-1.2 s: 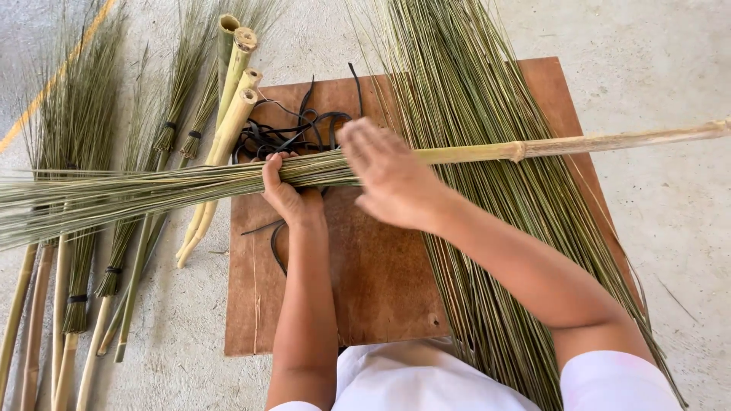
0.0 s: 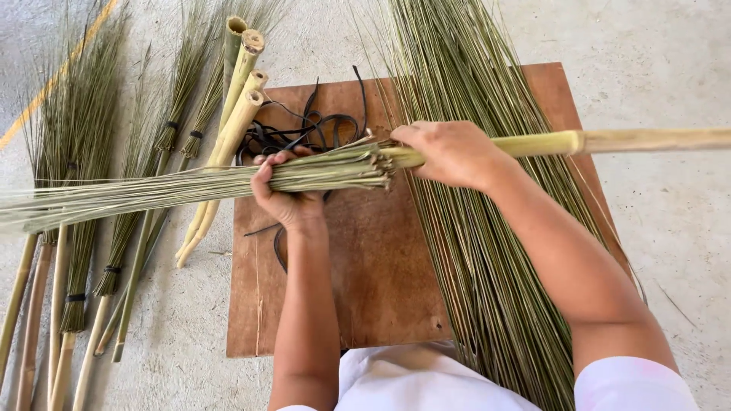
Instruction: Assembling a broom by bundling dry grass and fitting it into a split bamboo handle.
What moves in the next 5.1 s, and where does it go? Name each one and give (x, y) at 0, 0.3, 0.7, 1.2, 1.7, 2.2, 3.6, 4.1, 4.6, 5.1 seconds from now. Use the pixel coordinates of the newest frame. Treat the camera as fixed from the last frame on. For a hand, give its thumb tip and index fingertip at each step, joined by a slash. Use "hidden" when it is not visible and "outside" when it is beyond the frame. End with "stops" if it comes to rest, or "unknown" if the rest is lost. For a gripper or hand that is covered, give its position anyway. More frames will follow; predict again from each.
bundle of green grass stalks: (217, 185) (227, 181) (228, 180) (227, 173) (220, 162) (219, 166) (220, 172) (216, 186) (222, 185) (222, 190)
long bamboo handle: (577, 142) (554, 156) (554, 159) (548, 168) (549, 184) (548, 185) (549, 176) (544, 153) stops
left hand: (272, 163)/(261, 164) (303, 159)/(290, 161) (304, 161)/(292, 161) (307, 162)/(291, 156) (299, 163)/(283, 150) (291, 151)/(286, 148) (294, 154)/(290, 155) (288, 154)/(287, 159) stops
right hand: (414, 173)/(401, 150) (434, 169)/(427, 131) (545, 113)/(556, 117) (533, 122)/(539, 125) (349, 213)/(353, 168) (338, 195)/(348, 158) (370, 182)/(346, 139) (362, 190)/(355, 156) (417, 80)/(397, 96) (405, 85)/(379, 114)

